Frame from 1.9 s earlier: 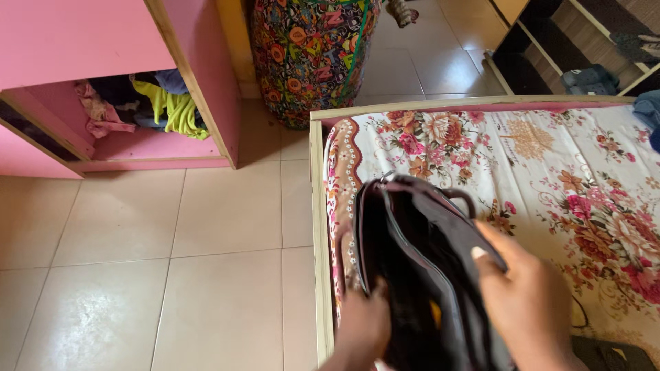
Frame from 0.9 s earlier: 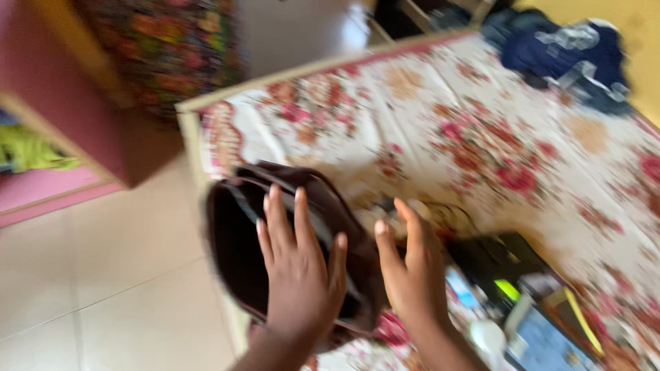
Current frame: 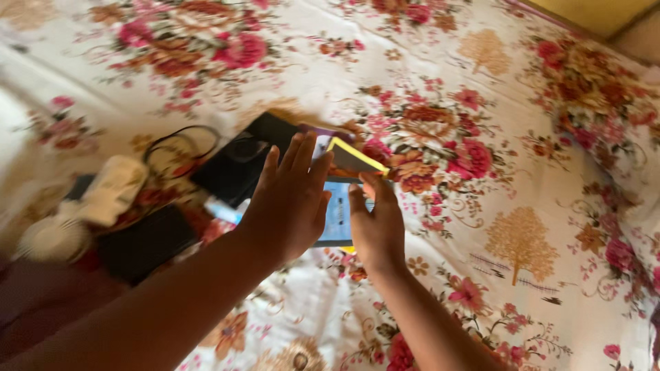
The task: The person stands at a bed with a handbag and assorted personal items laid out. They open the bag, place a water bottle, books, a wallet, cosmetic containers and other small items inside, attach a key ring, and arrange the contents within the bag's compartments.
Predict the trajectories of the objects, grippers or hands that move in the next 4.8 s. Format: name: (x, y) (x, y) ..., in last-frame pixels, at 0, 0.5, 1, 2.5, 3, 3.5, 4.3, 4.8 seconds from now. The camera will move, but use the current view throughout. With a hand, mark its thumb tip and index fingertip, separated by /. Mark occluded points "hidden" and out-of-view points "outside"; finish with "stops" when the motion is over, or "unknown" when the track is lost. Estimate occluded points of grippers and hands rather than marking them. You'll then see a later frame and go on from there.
stack of books: (340, 196) (359, 203) (363, 203) (337, 188) (334, 181) (341, 159) (170, 200) outside
left hand: (327, 199)/(326, 153) (351, 199)/(357, 166) (374, 195)/(355, 175) (332, 155)/(302, 158) (335, 156)/(314, 144) (322, 182)/(309, 133) (63, 157)/(95, 156) unknown
right hand: (355, 188)/(364, 175) (385, 194)/(396, 183) (383, 177)/(401, 176) (339, 168)/(343, 168) (338, 172)/(339, 164) (332, 189)/(338, 148) (154, 154)/(167, 151) unknown

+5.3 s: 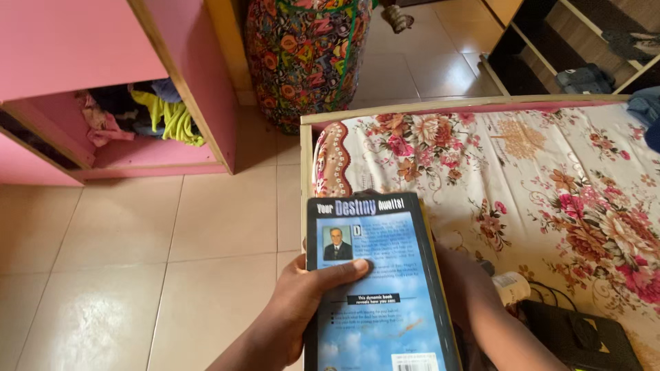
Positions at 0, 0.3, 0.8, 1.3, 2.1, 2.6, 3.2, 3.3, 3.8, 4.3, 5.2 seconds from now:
maroon leather handbag: (369, 194) (394, 250) (406, 259) (417, 282) (412, 301) (421, 303) (424, 305) (424, 305) (405, 287) (407, 288) (423, 294)
stack of books: (376, 289) (367, 314) (385, 302) (415, 274) (423, 266) (444, 268) (439, 241) (437, 259) (429, 250) (456, 256) (394, 285)
left hand: (363, 263)/(362, 260) (347, 320)/(357, 305) (372, 264)/(364, 268) (385, 230)/(378, 243) (415, 228)/(401, 232) (442, 228)/(393, 223) (417, 190)/(423, 210) (411, 196)/(419, 210) (419, 298)/(395, 295) (454, 352)/(437, 346) (408, 268)/(395, 280)
right hand: (421, 263)/(422, 256) (447, 253)/(449, 244) (443, 251)/(448, 232) (467, 267)/(466, 254) (480, 338)/(479, 313) (493, 353)/(501, 337) (447, 276)/(473, 234) (429, 305)/(461, 269) (439, 306)/(463, 293) (450, 289)/(458, 280) (431, 366)/(422, 333)

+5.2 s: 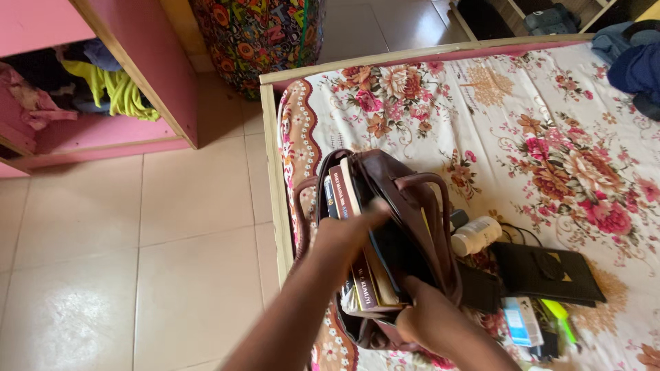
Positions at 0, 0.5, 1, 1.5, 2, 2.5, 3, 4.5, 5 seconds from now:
maroon leather handbag: (390, 247) (398, 242) (397, 245) (400, 248) (462, 263) (449, 277) (423, 276) (428, 284) (423, 283)
stack of books: (363, 242) (393, 222) (392, 213) (424, 218) (503, 231) (503, 269) (449, 237) (404, 263) (465, 302)
left hand: (375, 224)/(365, 238) (402, 229)/(367, 220) (407, 240)/(374, 216) (451, 230)/(406, 214) (498, 236)/(475, 223) (443, 241)/(431, 244) (427, 266)/(411, 281) (386, 209)/(381, 200) (401, 273)/(429, 251)
right hand: (403, 315)/(395, 286) (449, 272)/(446, 256) (425, 278)/(423, 275) (489, 280)/(491, 268) (500, 214)/(527, 200) (478, 253)/(532, 193) (448, 257)/(475, 180) (419, 290)/(423, 238) (492, 304)/(499, 278)

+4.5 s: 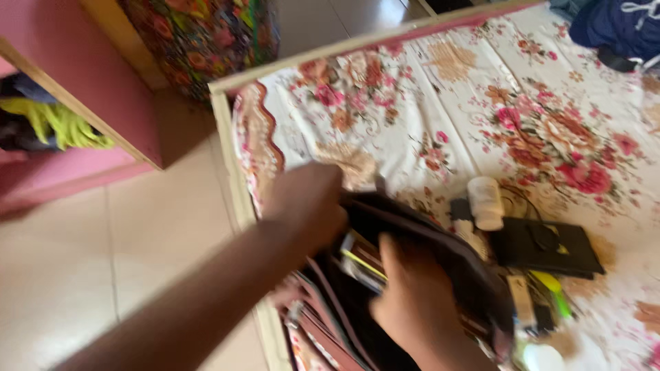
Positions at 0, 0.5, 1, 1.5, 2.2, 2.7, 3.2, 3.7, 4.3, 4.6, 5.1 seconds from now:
maroon leather handbag: (387, 289) (384, 286) (375, 293) (390, 295) (379, 276) (381, 271) (382, 264) (383, 240) (374, 228) (370, 223) (374, 217)
stack of books: (371, 263) (437, 297) (378, 307) (383, 319) (381, 300) (390, 280) (394, 248) (389, 222) (387, 207) (386, 200) (408, 221)
left hand: (335, 211)/(330, 201) (362, 278)/(390, 249) (392, 316)/(409, 288) (403, 278)/(398, 260) (389, 239)/(384, 220) (386, 224)/(381, 212) (394, 194)/(389, 187) (337, 200)/(305, 168) (384, 195)/(367, 192) (340, 152)/(332, 150) (415, 283)/(395, 247)
right hand: (389, 291)/(387, 234) (463, 296)/(470, 264) (456, 246)/(496, 266) (450, 246)/(487, 263) (376, 334)/(395, 267) (391, 308)/(382, 277) (397, 272)/(408, 236) (401, 252)/(417, 211) (425, 245)/(425, 212) (411, 237)/(421, 210) (399, 235)/(408, 207)

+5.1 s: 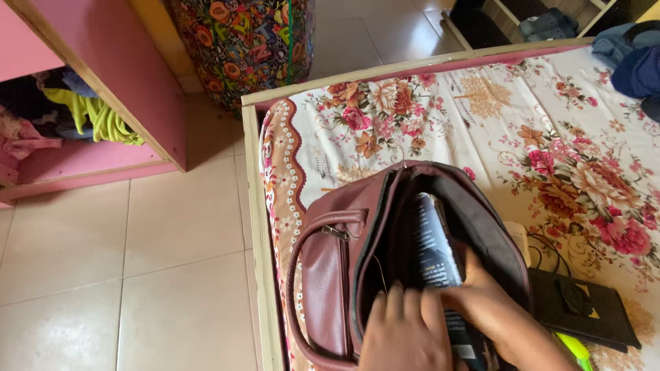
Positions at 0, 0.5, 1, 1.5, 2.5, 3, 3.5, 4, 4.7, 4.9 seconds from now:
maroon leather handbag: (407, 263) (404, 262) (390, 252) (395, 268) (425, 256) (385, 250) (374, 254) (374, 236) stops
stack of books: (441, 268) (412, 244) (400, 253) (407, 253) (432, 271) (432, 271) (429, 222) (435, 236) (441, 251) (441, 251)
long black wallet: (580, 309) (580, 309) (580, 309) (580, 309) (580, 309) (580, 309) (580, 309) (580, 309) (580, 309) (644, 339)
left hand: (447, 342)/(426, 297) outside outside (376, 314)/(377, 306) (319, 219)/(332, 185) (398, 264)/(406, 212) (430, 292)/(440, 250) (527, 279)/(539, 240) (599, 360)/(637, 344) (573, 344)/(596, 329)
right hand: (428, 280)/(437, 248) (410, 283)/(432, 256) (405, 301)/(433, 256) (410, 282)/(439, 276) (493, 205)/(510, 196) (457, 229)/(464, 214) (464, 235)/(473, 234) (536, 264)/(510, 261) (601, 366)/(611, 347) (581, 357)/(592, 318)

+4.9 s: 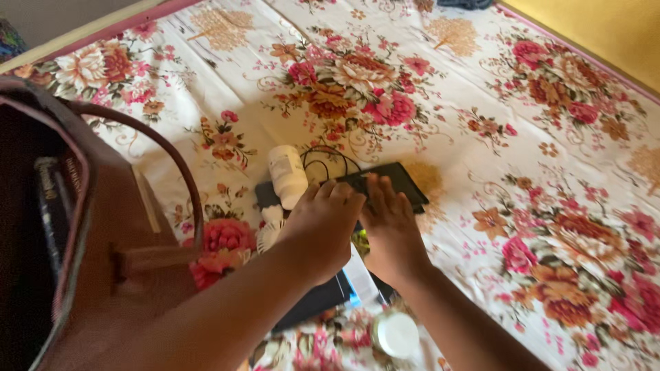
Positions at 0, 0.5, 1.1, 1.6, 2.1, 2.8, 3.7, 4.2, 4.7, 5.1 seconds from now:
maroon leather handbag: (77, 227) (77, 227) (77, 227) (71, 245) (139, 238) (165, 223) (153, 233) (162, 236) (115, 257) (105, 269)
stack of books: (59, 206) (59, 206) (59, 206) (59, 206) (59, 206) (59, 206) (59, 206) (59, 206) (59, 206) (21, 177)
long black wallet: (387, 189) (340, 116) hidden hidden hidden outside (39, 171) (60, 178) outside outside
left hand: (339, 233)/(355, 204) (370, 154)/(315, 145) outside outside outside outside outside outside outside (52, 270)/(70, 204)
right hand: (373, 239)/(360, 194) (391, 143)/(389, 143) outside/(80, 125) outside outside outside/(16, 210) (88, 248)/(96, 232) (41, 244)/(69, 225) outside outside/(13, 175)

